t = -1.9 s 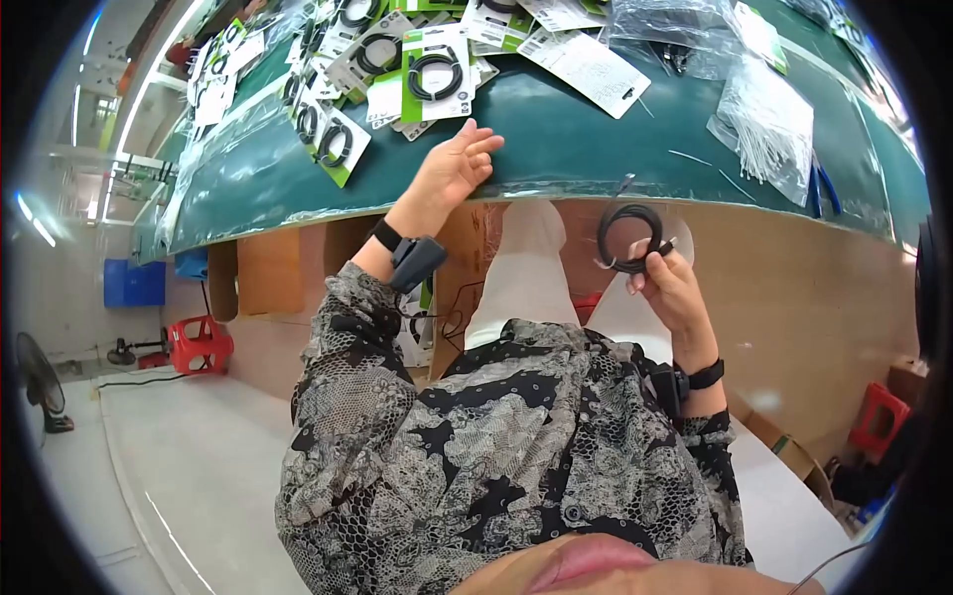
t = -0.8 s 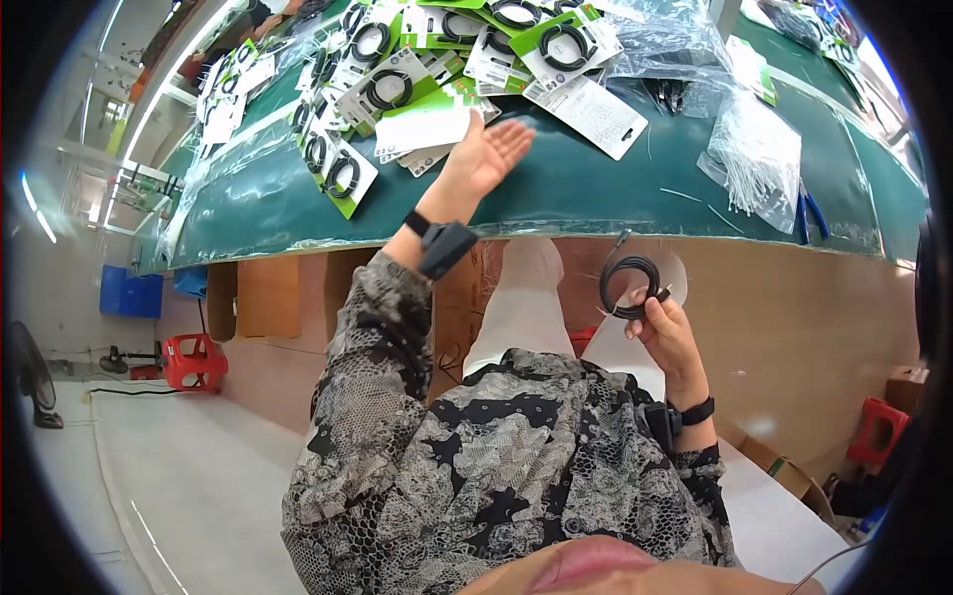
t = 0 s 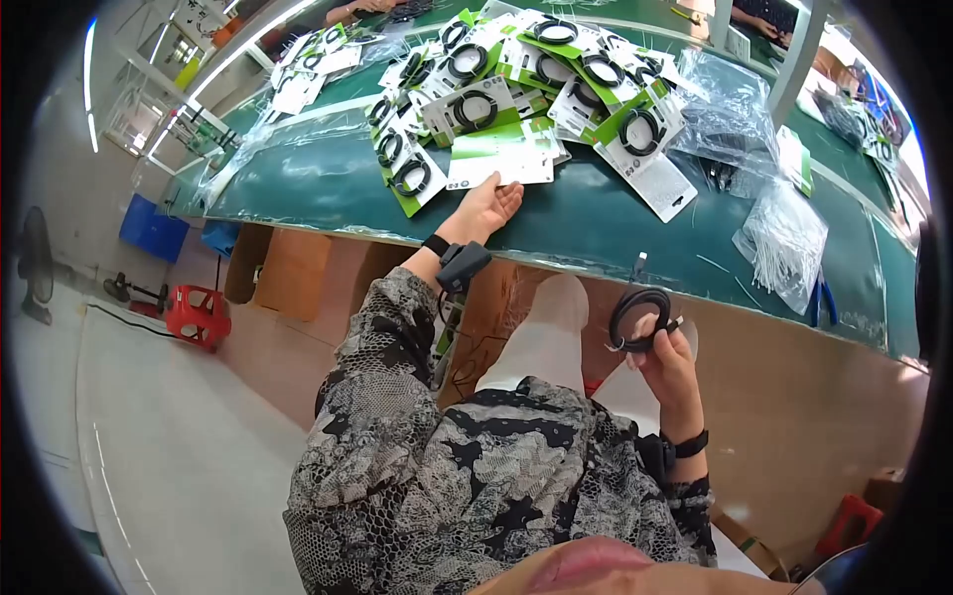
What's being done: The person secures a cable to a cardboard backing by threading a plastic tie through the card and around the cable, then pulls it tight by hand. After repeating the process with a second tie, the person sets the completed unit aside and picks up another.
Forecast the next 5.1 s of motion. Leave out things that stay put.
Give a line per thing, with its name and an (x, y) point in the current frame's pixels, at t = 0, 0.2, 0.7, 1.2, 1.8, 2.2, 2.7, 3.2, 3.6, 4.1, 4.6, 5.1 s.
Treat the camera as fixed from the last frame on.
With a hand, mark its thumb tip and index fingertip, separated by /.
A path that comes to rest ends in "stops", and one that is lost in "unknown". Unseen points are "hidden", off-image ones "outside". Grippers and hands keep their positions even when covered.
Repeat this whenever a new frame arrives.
coiled black cable: (642, 320) (648, 294) (658, 264) (657, 273) (643, 274) (641, 277) (651, 270) (654, 233) (651, 227) stops
green and white backing card: (500, 156) (584, 211) (732, 310) (723, 315) (730, 317) (778, 320) (783, 315) (746, 288) (728, 276) (714, 268) stops
white zip tie: hidden hidden hidden hidden hidden hidden hidden (685, 315) (679, 298) (670, 296) stops
left hand: (493, 167)/(509, 182) (552, 215)/(559, 227) (633, 273)/(641, 268) (626, 283)/(632, 273) (639, 296)/(647, 292) (636, 292)/(644, 289) (642, 287)/(649, 281) (638, 240)/(647, 249) stops
right hand: (666, 328)/(647, 329) (671, 308)/(653, 302) (660, 285)/(661, 274) (674, 309)/(672, 291) (654, 313)/(654, 302) (733, 282)/(739, 275) (768, 257)/(771, 261) (708, 329)/(710, 324) (696, 323)/(697, 320) (683, 319)/(685, 315) (682, 322)/(682, 319) (673, 321)/(672, 319)

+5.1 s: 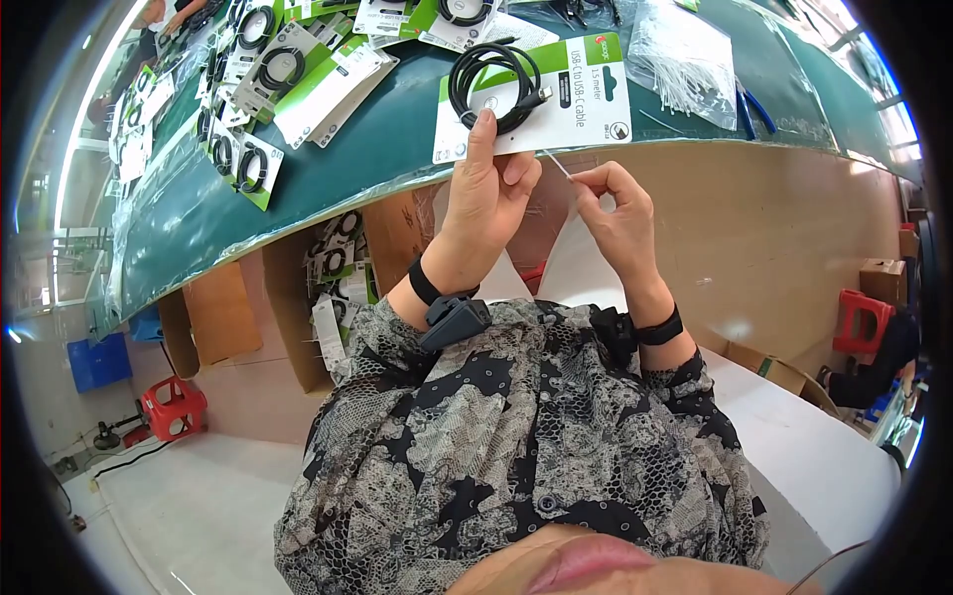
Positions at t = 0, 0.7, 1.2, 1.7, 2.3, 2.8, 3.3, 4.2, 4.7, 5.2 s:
coiled black cable: (494, 88) hidden hidden (467, 89) hidden hidden hidden (469, 86) (542, 100) (542, 110)
green and white backing card: (533, 97) (433, 91) (412, 110) (479, 137) (359, 160) (379, 155) (345, 155) (522, 109) (562, 120) (548, 125)
white zip tie: (558, 165) (547, 181) (555, 163) (525, 176) (495, 149) (473, 150) (447, 171) hidden hidden hidden
left hand: (484, 108)/(501, 124) (448, 111)/(462, 114) (438, 118)/(451, 125) (474, 133)/(491, 138) (424, 138)/(421, 158) (423, 138)/(422, 155) (399, 135)/(395, 153) (481, 110)/(508, 94) (541, 135)/(548, 127) (534, 133)/(539, 130)
right hand: (581, 186)/(579, 183) (598, 200)/(597, 193) (608, 186)/(607, 177) (574, 185)/(569, 173) (538, 205)/(531, 171) (531, 179)/(525, 162) (497, 186)/(492, 167) (527, 154)/(525, 138) (570, 157)/(567, 144) (647, 141)/(655, 127)

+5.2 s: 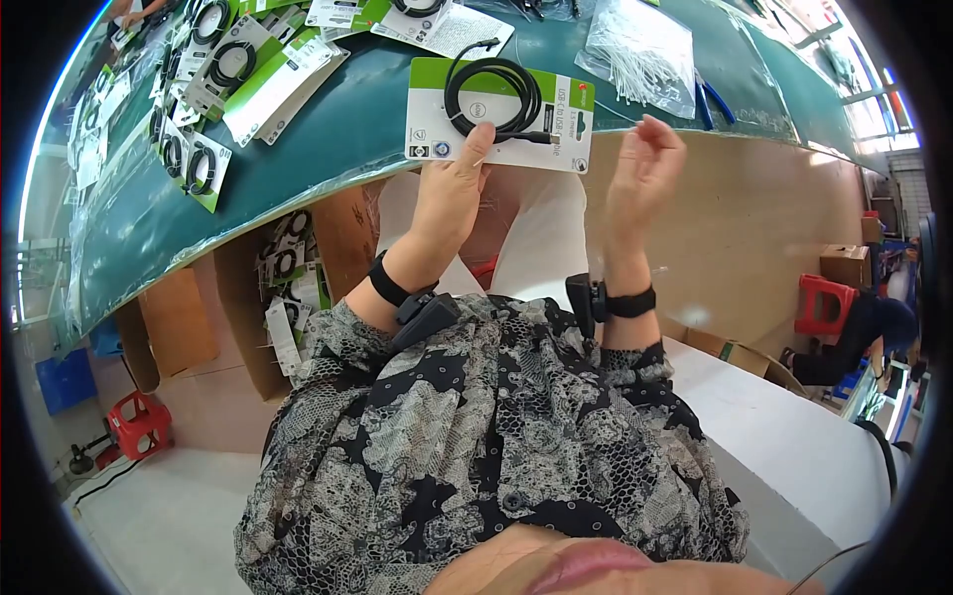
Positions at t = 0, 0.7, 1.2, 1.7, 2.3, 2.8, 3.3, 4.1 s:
coiled black cable: (493, 100) (520, 96) (542, 108) (555, 115) (683, 210) (580, 131) (475, 75) (551, 147)
green and white backing card: (499, 115) (519, 107) (519, 102) (525, 102) (598, 194) (604, 177) (500, 50) (528, 122)
white zip tie: hidden hidden hidden hidden hidden hidden (513, 134) (513, 77)
left hand: (484, 123)/(490, 120) (506, 133)/(509, 118) (515, 139)/(505, 117) (525, 140)/(511, 112) (568, 201)/(578, 155) (562, 186)/(572, 156) (499, 119)/(482, 87) (512, 168)/(502, 142)
right hand: (602, 129)/(611, 116) (525, 155)/(529, 144) (541, 152)/(547, 146) (541, 161)/(549, 155) (548, 202)/(563, 172) (515, 207)/(525, 167) (530, 145)/(538, 140) (554, 178)/(567, 161)

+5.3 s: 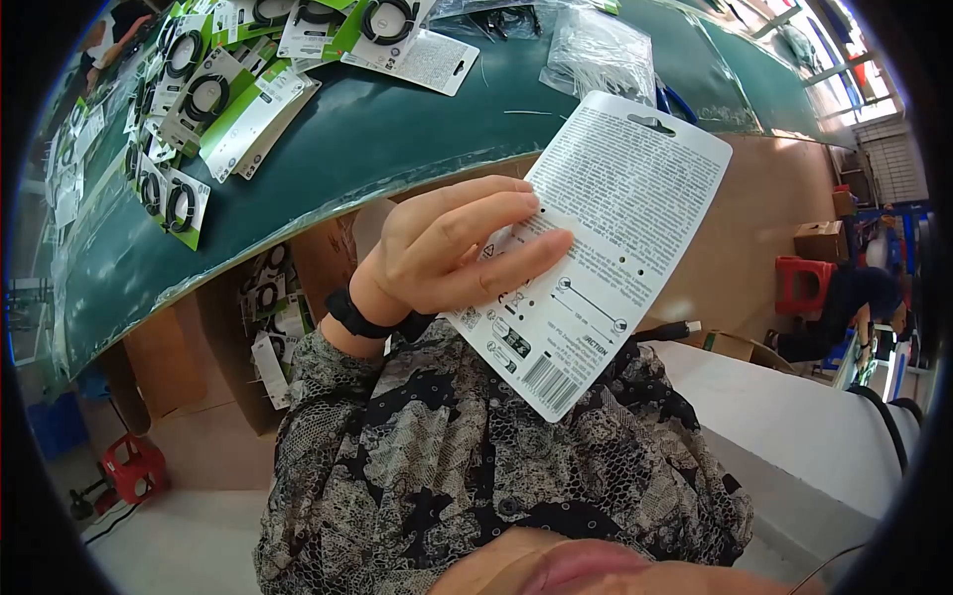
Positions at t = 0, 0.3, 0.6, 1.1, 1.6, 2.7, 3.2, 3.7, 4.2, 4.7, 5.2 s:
coiled black cable: (670, 332) (671, 342) (674, 348) (681, 345) (678, 349) (524, 133) (529, 138) (535, 145) (506, 141) (535, 165) (527, 143)
green and white backing card: (588, 245) (595, 254) (605, 257) (602, 261) (606, 264) (507, 126) (504, 129) (507, 135) (508, 138) (535, 160) (539, 145)
white zip tie: hidden hidden hidden hidden hidden (524, 157) (531, 161) (520, 173) (510, 184) (519, 205) (508, 192)
left hand: (532, 248)/(558, 240) (533, 253)/(566, 249) (540, 257)/(572, 253) (540, 254)/(572, 251) (544, 253)/(577, 248) (505, 160)/(491, 138) (507, 166)/(490, 144) (516, 170)/(503, 153) (490, 166)/(485, 143) (510, 190)/(511, 161) (499, 175)/(501, 146)
right hand: (544, 227)/(551, 207) (549, 226)/(554, 207) (557, 222)/(560, 205) (566, 214)/(568, 200) (576, 211)/(574, 199) (546, 158)/(551, 149) (550, 173)/(550, 161) (548, 172)/(545, 160) (621, 149)/(632, 131) (528, 198)/(551, 152) (543, 195)/(548, 167)

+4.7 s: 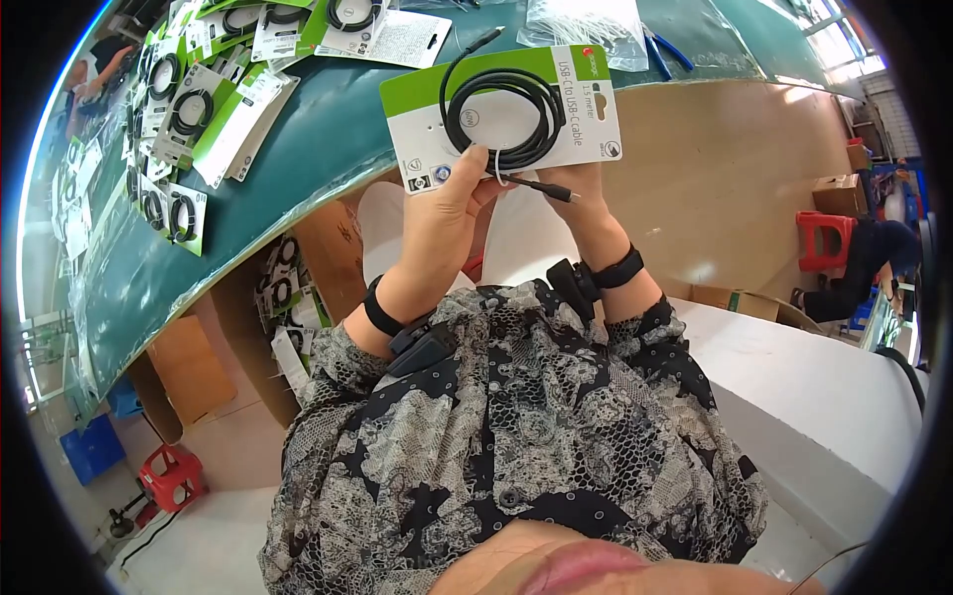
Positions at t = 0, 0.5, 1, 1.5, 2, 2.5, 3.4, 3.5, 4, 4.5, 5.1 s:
coiled black cable: (503, 120) (490, 99) (501, 128) (492, 122) (497, 123) (486, 127) (475, 128) (470, 131) (447, 140) (476, 153) (490, 168)
green and white backing card: (502, 116) (503, 100) (498, 120) (496, 121) (495, 127) (481, 124) (471, 132) (476, 135) (459, 141) (483, 154) (495, 168)
white zip tie: (499, 167) (486, 154) (489, 173) (491, 161) (499, 160) hidden hidden hidden hidden (472, 183) (518, 191)
left hand: (479, 149)/(479, 121) (464, 136)/(465, 107) (472, 156)/(466, 131) (464, 153)/(450, 118) (476, 153)/(471, 125) (468, 162)/(468, 149) (467, 165)/(473, 143) (474, 167)/(479, 147) (448, 169)/(451, 150) (465, 174)/(470, 157) (421, 169)/(445, 147)
right hand: (507, 157)/(525, 107) (524, 153)/(525, 124) (502, 174)/(514, 121) (515, 161)/(518, 126) (540, 157)/(531, 129) (502, 175)/(507, 174) (516, 175)/(508, 168) (510, 177)/(502, 170) (523, 170)/(513, 151) (495, 183)/(489, 163) (554, 137)/(530, 145)

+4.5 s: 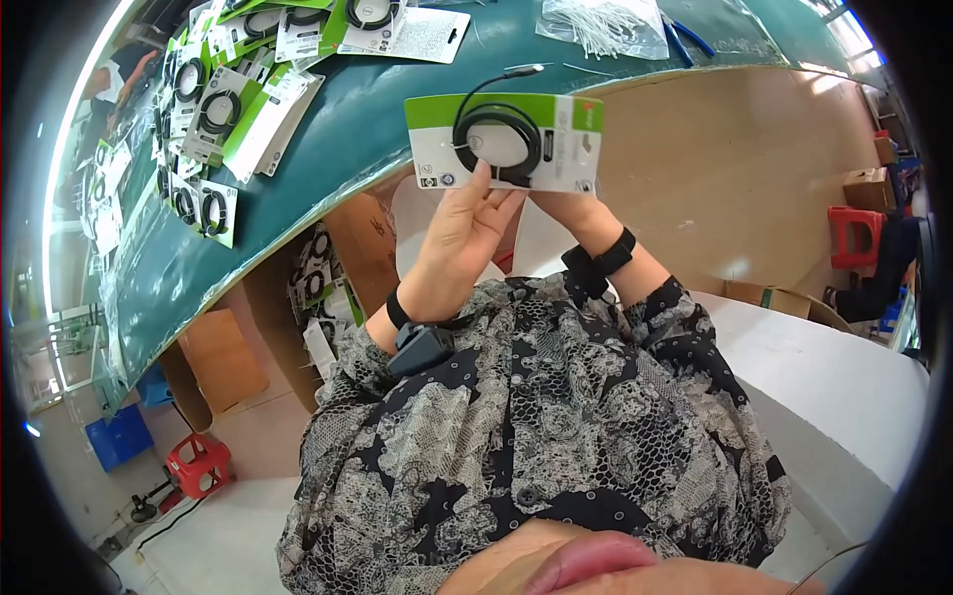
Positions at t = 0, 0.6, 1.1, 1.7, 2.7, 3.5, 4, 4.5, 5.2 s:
coiled black cable: (497, 141) (513, 157) (526, 178) (536, 151) (535, 151) (504, 126) (481, 92) (483, 78) (448, 39)
green and white backing card: (505, 143) (517, 156) (522, 184) (534, 148) (515, 160) (481, 128) (466, 96) (456, 84) (469, 25)
white zip tie: (496, 173) (541, 178) (554, 195) hidden (526, 130) (493, 101) (462, 67) (464, 52) (475, 34)
white zip tie: hidden hidden hidden hidden hidden hidden hidden (584, 30) (508, 75)
left hand: (487, 162)/(492, 146) (443, 158)/(467, 137) (482, 159)/(485, 131) (484, 144)/(505, 133) (512, 180)/(512, 159) (482, 159)/(472, 132) (457, 123)/(448, 100) (460, 113)/(438, 84) (421, 72)/(442, 62)
right hand: (519, 172)/(513, 152) (574, 124)/(551, 133) (556, 130)/(544, 146) (518, 174)/(519, 140) (540, 188)/(527, 178) (545, 135)/(532, 124) (581, 26)/(584, 24) (594, 27)/(592, 22) (543, 79)/(544, 73)

